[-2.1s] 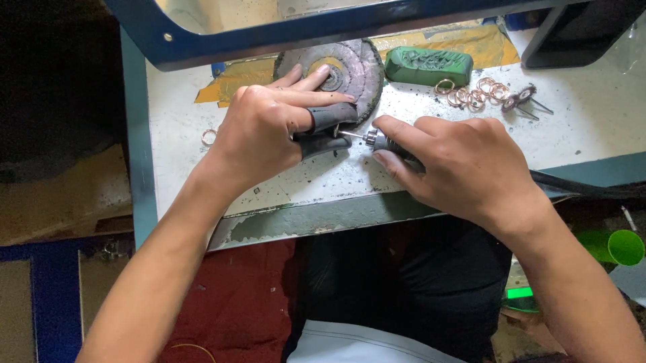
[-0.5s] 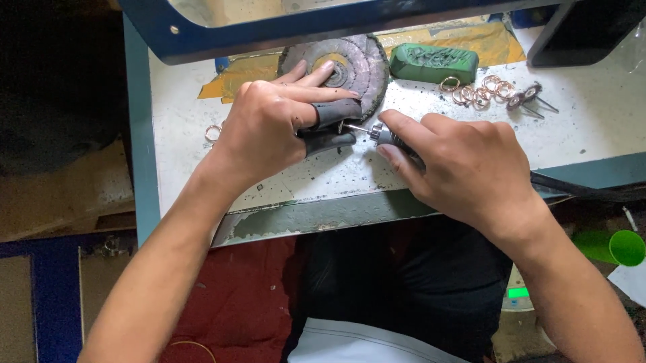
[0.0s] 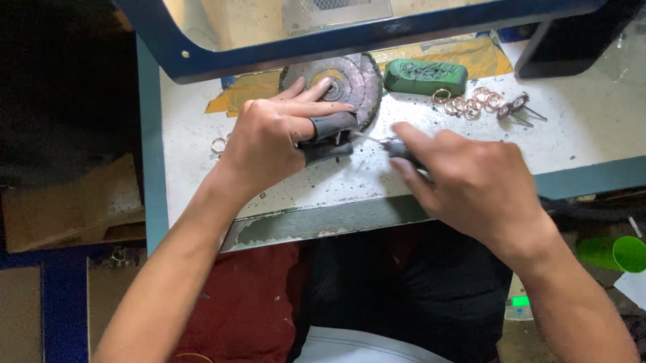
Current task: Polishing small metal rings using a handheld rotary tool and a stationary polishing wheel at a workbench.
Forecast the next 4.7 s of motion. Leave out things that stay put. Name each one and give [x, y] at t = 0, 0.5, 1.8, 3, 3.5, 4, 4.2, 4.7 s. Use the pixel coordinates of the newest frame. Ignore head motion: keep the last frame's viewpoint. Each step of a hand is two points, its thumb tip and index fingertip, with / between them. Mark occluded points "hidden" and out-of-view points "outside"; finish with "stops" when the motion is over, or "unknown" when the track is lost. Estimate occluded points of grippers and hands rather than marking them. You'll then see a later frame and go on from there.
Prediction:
grey handheld rotary tool: [404, 152] [442, 152] [446, 151] [498, 135] [515, 99] [526, 121] [525, 127] [541, 119]
left hand: [290, 132]/[307, 155] [295, 128]/[304, 168] [311, 155]/[291, 89] [283, 105]/[285, 78] [291, 122]/[283, 90] [291, 116]/[284, 83] [298, 108]/[288, 83] [286, 99]/[250, 131]
right hand: [395, 164]/[395, 127] [429, 160]/[438, 124] [433, 159]/[445, 123] [478, 144]/[481, 115] [492, 113]/[512, 75] [506, 132]/[516, 97] [500, 141]/[520, 102] [516, 126]/[533, 90]

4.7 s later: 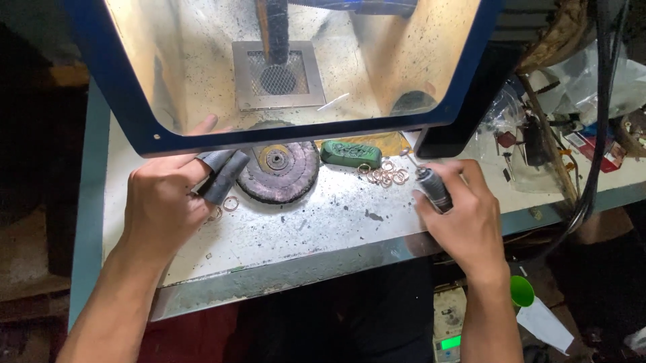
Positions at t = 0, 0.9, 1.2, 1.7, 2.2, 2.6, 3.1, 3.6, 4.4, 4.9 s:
grey handheld rotary tool: [433, 189] [440, 138] [442, 135] [441, 129] [423, 167] [412, 182] [410, 195] [399, 198] [298, 181] [291, 188]
left hand: [239, 169]/[203, 196] [239, 166]/[218, 179] [238, 162]/[220, 180] [239, 168]/[221, 165] [237, 166]/[202, 192] [243, 167]/[229, 156] [252, 174]/[243, 156] [270, 191]/[266, 163] [246, 206]/[260, 208] [256, 218]/[256, 217]
right hand: [418, 193]/[425, 168] [410, 147]/[447, 123] [419, 133]/[451, 129] [422, 127]/[447, 116] [400, 178]/[438, 169] [401, 188]/[420, 178] [395, 199]/[407, 191] [385, 201]/[397, 211] [285, 202]/[309, 209] [278, 208]/[296, 219]

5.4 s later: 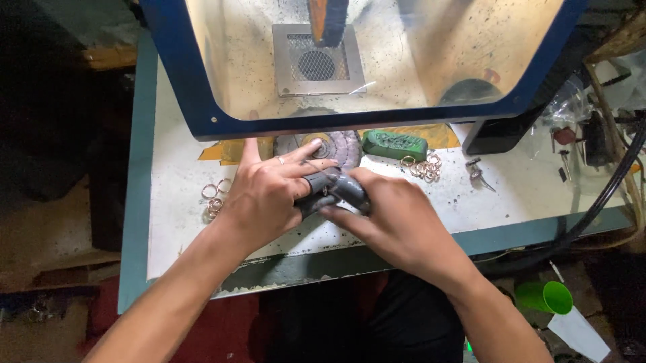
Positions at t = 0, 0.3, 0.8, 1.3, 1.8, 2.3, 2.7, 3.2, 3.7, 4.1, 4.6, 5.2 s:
grey handheld rotary tool: [348, 189] [445, 185] [449, 177] [419, 193] [371, 203] stops
left hand: [300, 199]/[306, 205] [308, 199]/[309, 209] [300, 196]/[305, 210] [318, 196]/[331, 190] [314, 189]/[334, 191] [320, 186]/[337, 189] [307, 186]/[334, 191] [313, 187]/[341, 185] [327, 188]/[343, 186] [327, 186]/[343, 187] [333, 191]/[336, 190] [331, 192]/[337, 189]
right hand: [323, 213]/[344, 202] [434, 186]/[442, 165] [441, 179]/[455, 155] [408, 203]/[410, 168] [363, 214]/[370, 183] [364, 212]/[368, 182] [366, 211]/[368, 183] [366, 213]/[371, 185] [368, 207]/[367, 179] [367, 206]/[366, 179] [366, 210]/[366, 181] [365, 211]/[368, 185]

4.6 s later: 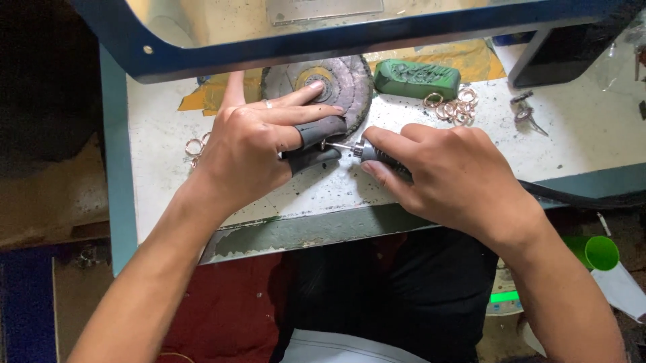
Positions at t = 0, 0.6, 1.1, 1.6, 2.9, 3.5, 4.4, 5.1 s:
grey handheld rotary tool: [378, 157] [377, 156] [380, 153] [378, 152] [380, 154] [378, 154] [379, 158] [446, 155]
left hand: [328, 147]/[330, 145] [326, 148]/[331, 144] [323, 151]/[334, 147] [321, 145]/[339, 141] [311, 141]/[337, 136] [312, 136]/[336, 135] [293, 143]/[329, 143] [295, 136]/[324, 150]
right hand: [370, 169]/[371, 132] [368, 170]/[373, 138] [371, 167]/[371, 133] [370, 162]/[368, 130] [369, 165]/[367, 132] [370, 167]/[372, 132] [373, 172]/[371, 137] [431, 160]/[439, 123]

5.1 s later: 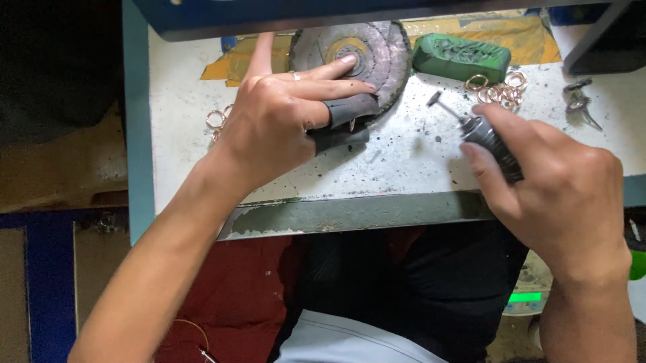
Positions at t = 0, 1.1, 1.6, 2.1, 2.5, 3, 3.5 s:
grey handheld rotary tool: [489, 143] [505, 130] [539, 111] [543, 82] [529, 98] [385, 78] [382, 70]
left hand: [324, 112]/[355, 129] [226, 125]/[205, 148] [283, 110]/[270, 111] [307, 114]/[291, 107] [303, 109]/[295, 101] [282, 124]/[301, 125] [291, 111]/[312, 120]
right hand: [470, 147]/[484, 107] [469, 140]/[506, 98] [505, 121]/[532, 95] [512, 100]/[556, 63] [498, 109]/[535, 85] [355, 122]/[358, 109] [349, 109]/[359, 88]

